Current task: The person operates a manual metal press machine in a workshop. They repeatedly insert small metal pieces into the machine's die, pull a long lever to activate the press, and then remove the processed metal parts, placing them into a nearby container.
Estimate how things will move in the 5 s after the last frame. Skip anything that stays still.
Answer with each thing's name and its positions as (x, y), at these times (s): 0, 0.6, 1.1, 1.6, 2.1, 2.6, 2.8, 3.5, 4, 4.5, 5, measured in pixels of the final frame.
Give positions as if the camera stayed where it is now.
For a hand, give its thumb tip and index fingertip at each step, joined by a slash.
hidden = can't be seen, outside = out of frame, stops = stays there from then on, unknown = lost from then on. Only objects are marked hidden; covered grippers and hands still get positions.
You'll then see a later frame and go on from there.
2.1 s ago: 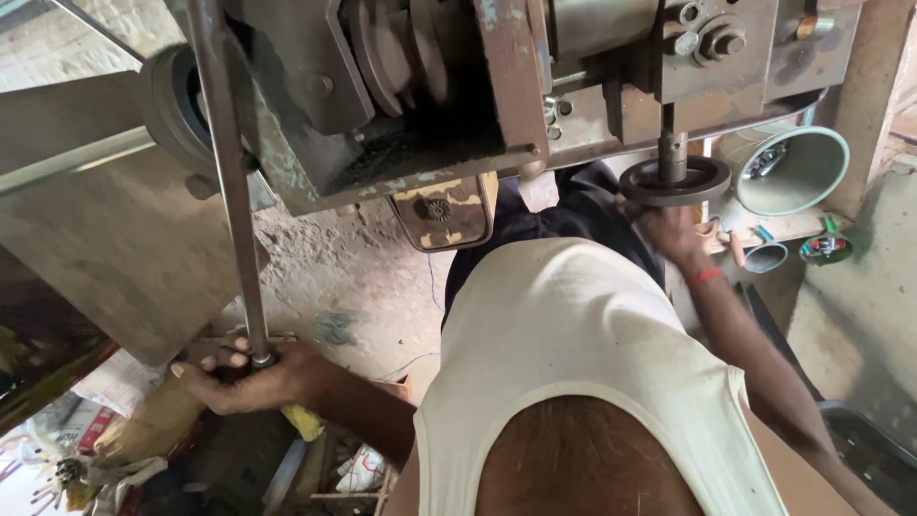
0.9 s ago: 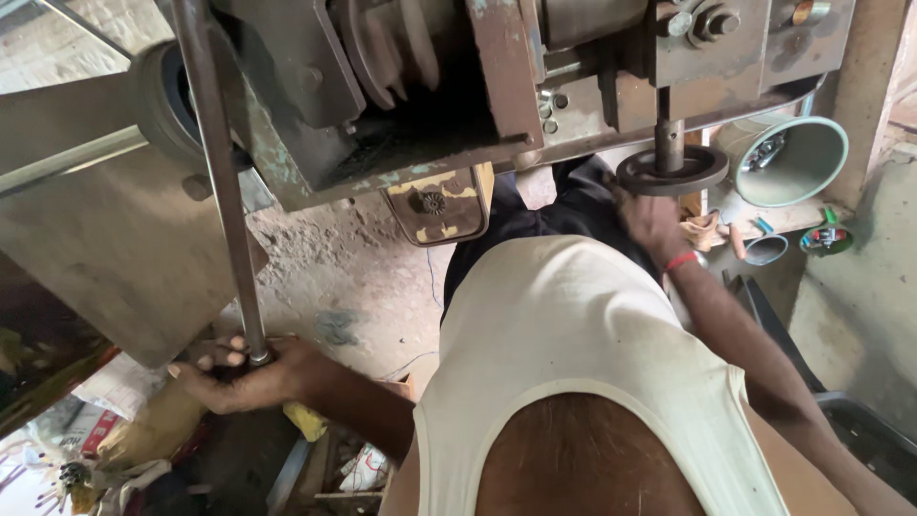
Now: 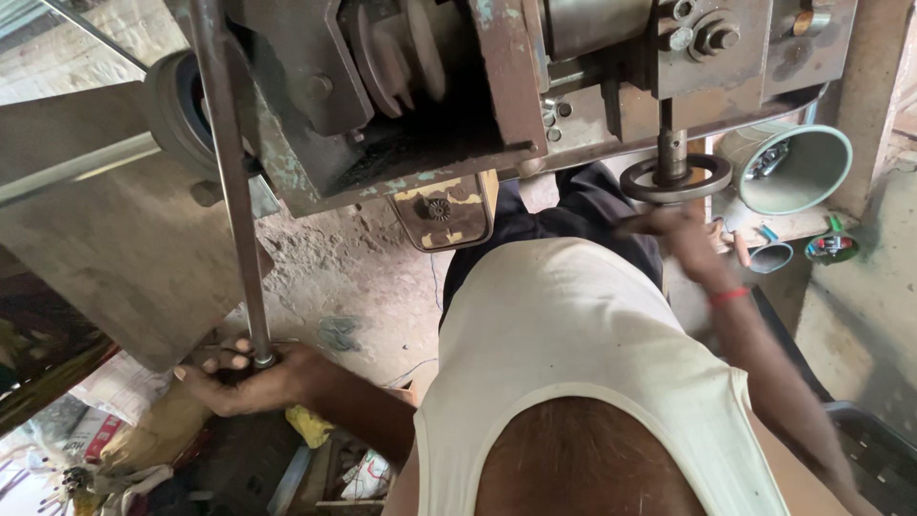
left hand: (184, 381)/(205, 371) (222, 380)/(190, 368) (210, 397)/(187, 372) (241, 344)/(190, 367) (254, 346)/(204, 372) (185, 382)/(213, 375) (185, 382)/(212, 373) (223, 378)/(201, 367) (293, 377)/(198, 369) (202, 392)/(199, 365) (189, 387)/(198, 367)
right hand: (647, 222)/(634, 211) (762, 161)/(705, 166) (775, 150)/(707, 165) (690, 180)/(687, 192) (671, 194)/(657, 185) (677, 178)/(671, 169) (707, 178)/(676, 191) (735, 169)/(697, 195) (682, 215)/(670, 213) (638, 208)/(640, 199) (665, 191)/(651, 209)

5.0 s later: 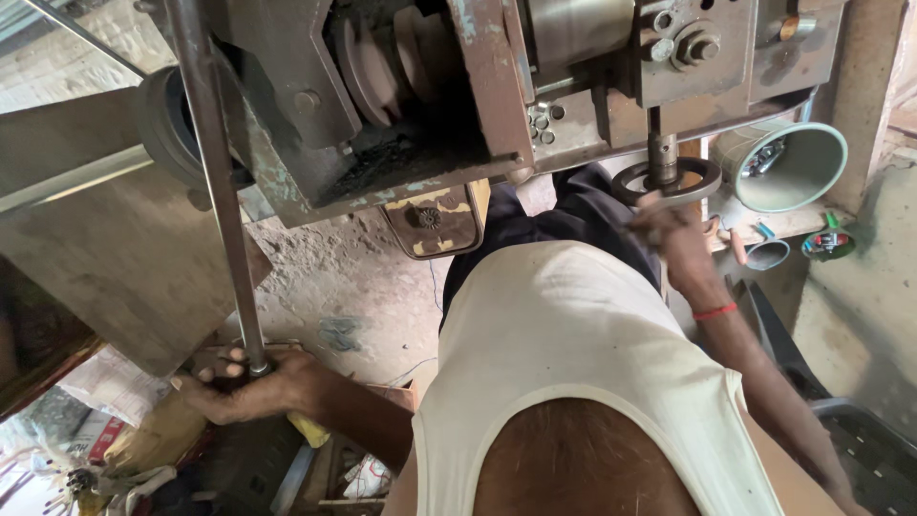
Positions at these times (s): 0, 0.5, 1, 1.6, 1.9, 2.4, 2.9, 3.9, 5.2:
left hand: (186, 394)/(195, 374) (183, 389)/(206, 378) (185, 385)/(206, 375) (242, 359)/(195, 384) (228, 378)/(202, 378) (177, 391)/(204, 382) (184, 389)/(205, 378) (222, 378)/(205, 378) (189, 400)/(198, 377)
right hand: (657, 192)/(644, 210) (760, 157)/(693, 166) (624, 195)/(627, 197) (663, 199)/(661, 179) (660, 210)/(648, 211) (730, 171)/(684, 175) (760, 154)/(699, 166) (657, 200)/(652, 184) (753, 157)/(696, 170)

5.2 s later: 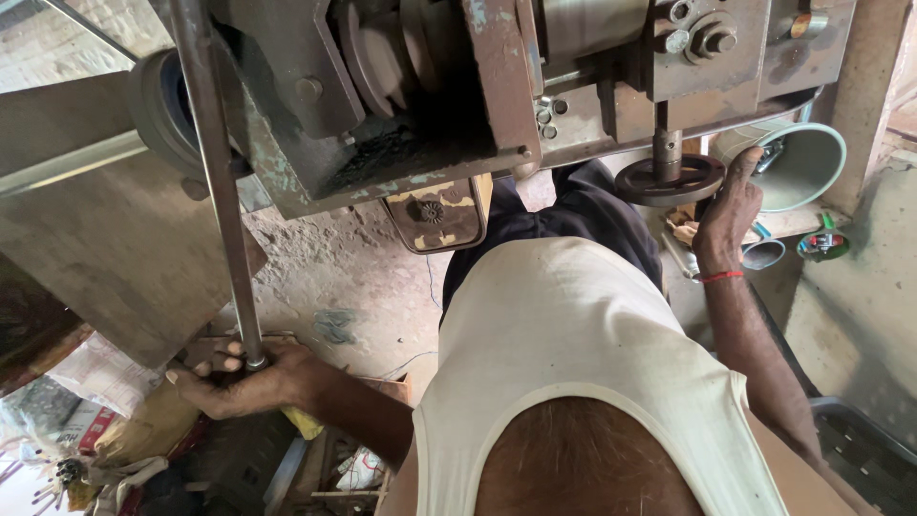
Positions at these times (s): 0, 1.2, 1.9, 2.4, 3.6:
left hand: (184, 392)/(193, 368) (242, 376)/(186, 362) (179, 387)/(188, 367) (176, 383)/(198, 372) (175, 380)/(198, 369)
right hand: (759, 153)/(699, 166) (648, 211)/(638, 211) (755, 162)/(698, 168) (755, 157)/(699, 175) (659, 210)/(646, 206)

